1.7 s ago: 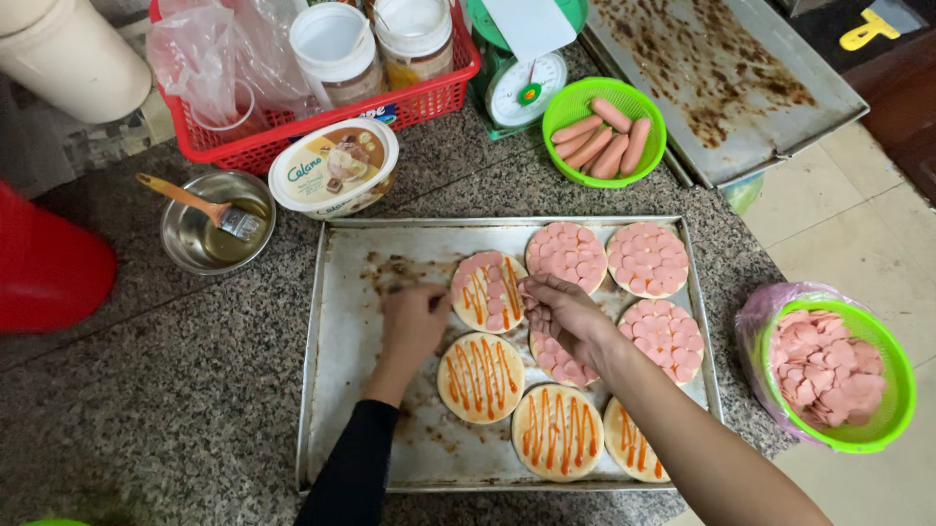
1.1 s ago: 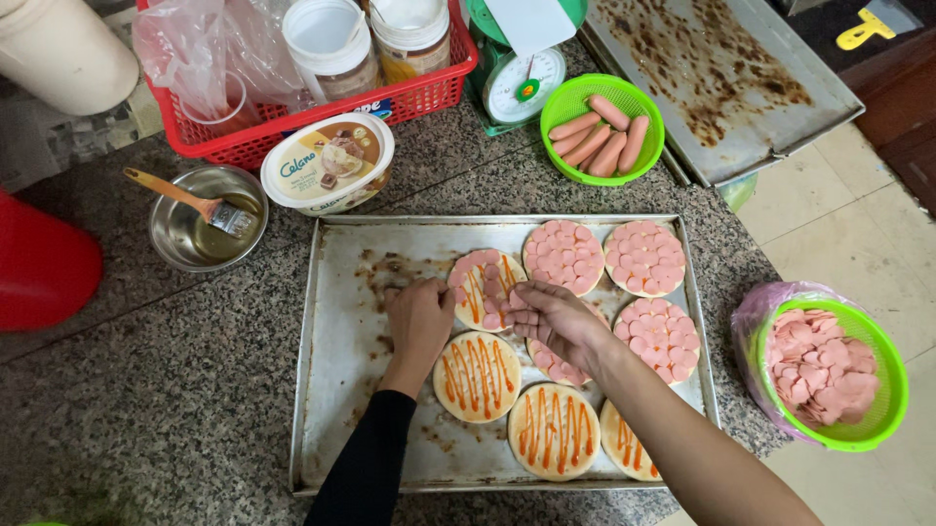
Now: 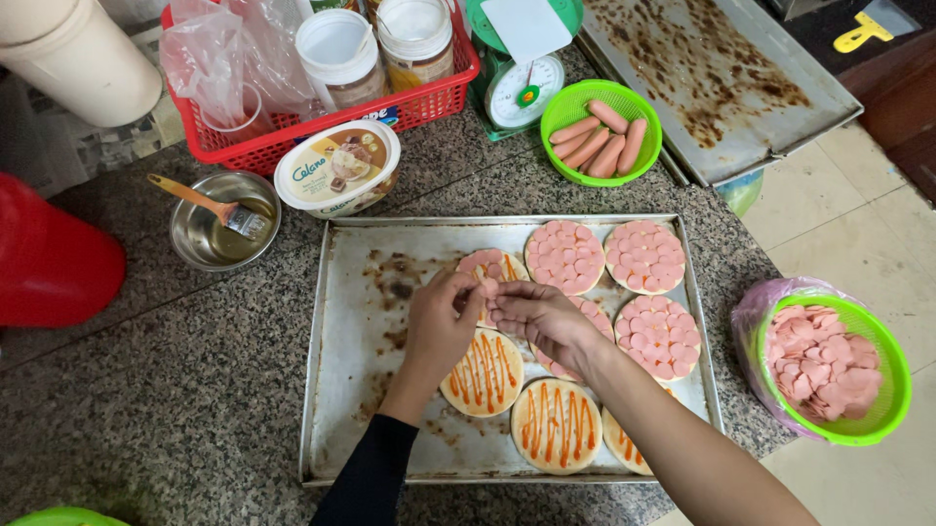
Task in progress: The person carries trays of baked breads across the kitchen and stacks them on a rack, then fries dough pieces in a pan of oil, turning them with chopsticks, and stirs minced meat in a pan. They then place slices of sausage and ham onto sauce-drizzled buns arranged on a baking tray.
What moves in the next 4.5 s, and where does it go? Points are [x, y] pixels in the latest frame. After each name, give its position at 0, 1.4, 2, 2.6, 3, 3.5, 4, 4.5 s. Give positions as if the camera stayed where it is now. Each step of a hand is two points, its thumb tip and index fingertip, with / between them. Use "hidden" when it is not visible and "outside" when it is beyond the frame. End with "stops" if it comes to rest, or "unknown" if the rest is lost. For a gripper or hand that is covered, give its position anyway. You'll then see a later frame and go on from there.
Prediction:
pink sausage slice: hidden hidden hidden hidden [790, 356] [759, 341] [624, 312] [566, 312]
left hand: [484, 289]/[475, 288] [496, 294]/[485, 297] [769, 352]/[750, 344] [722, 369]/[711, 364] [729, 371]/[717, 367] [769, 347]/[749, 339] [522, 305]/[514, 308] [481, 313]/[476, 308]
right hand: [504, 304]/[494, 292] [606, 298]/[596, 294] [865, 391]/[851, 376] [770, 394]/[773, 373] [789, 362]/[777, 349] [776, 344]/[747, 334] [630, 311]/[607, 303] [568, 312]/[560, 312]

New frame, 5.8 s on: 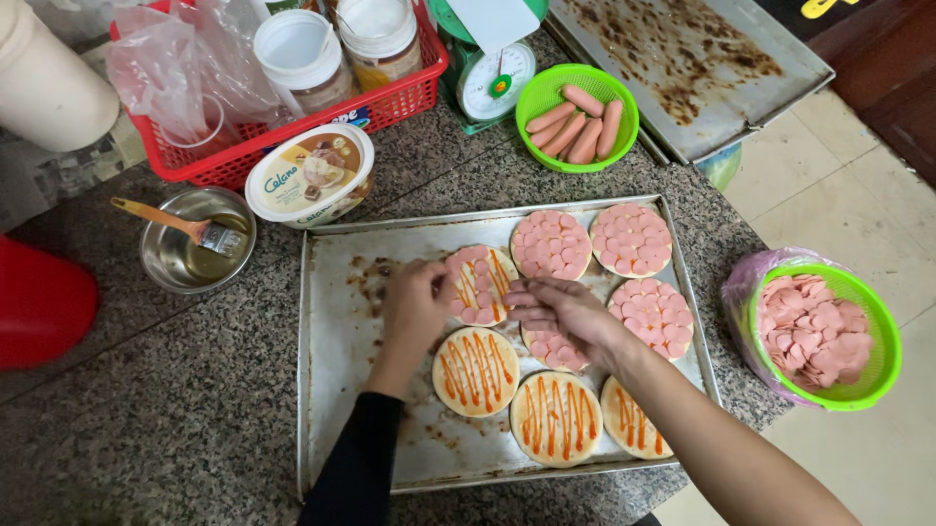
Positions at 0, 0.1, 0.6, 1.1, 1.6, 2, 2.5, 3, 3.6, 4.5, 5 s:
small bunch of pink sausage slices: hidden hidden hidden hidden hidden hidden hidden hidden [772, 316] [712, 314] [585, 310]
left hand: [457, 275]/[453, 275] [451, 267]/[445, 266] [472, 260]/[465, 263] [472, 254]/[463, 254] [624, 251]/[649, 258] [734, 296]/[738, 299] [685, 311]/[691, 310] [691, 320]/[696, 319] [698, 327]/[701, 326] [711, 310]/[699, 299] [580, 315]/[577, 302]
right hand: [534, 283]/[513, 287] [541, 280]/[521, 284] [559, 276]/[537, 281] [576, 271]/[557, 275] [847, 299]/[818, 295] [824, 325]/[809, 313] [746, 321]/[741, 298] [755, 345]/[740, 319] [770, 318]/[757, 308] [731, 302]/[702, 309] [597, 301]/[581, 298]

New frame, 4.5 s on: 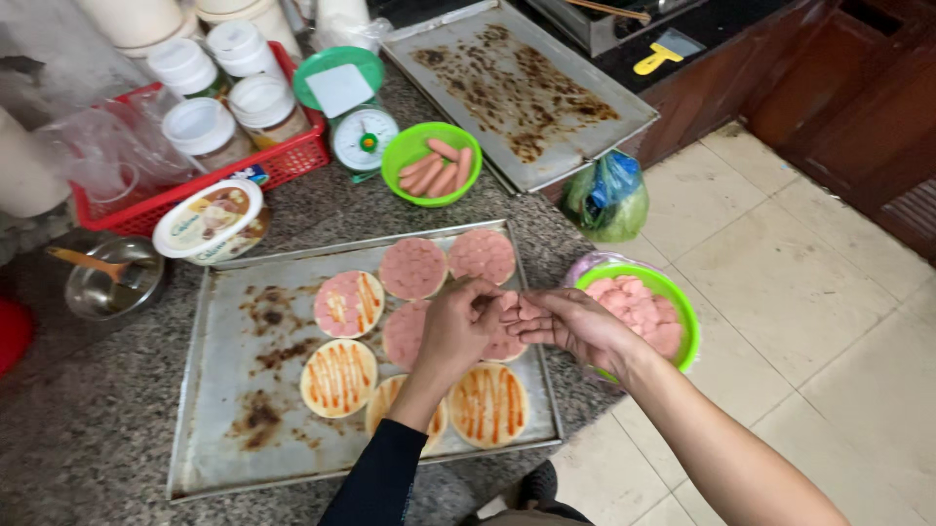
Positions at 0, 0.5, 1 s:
small bunch of pink sausage slices: [515, 307] [419, 314] [412, 311]
left hand: [504, 301]/[497, 294] [404, 315]/[404, 305] [315, 304]/[313, 305]
right hand: [534, 297]/[515, 306] [435, 307]/[427, 307] [419, 299]/[412, 303]

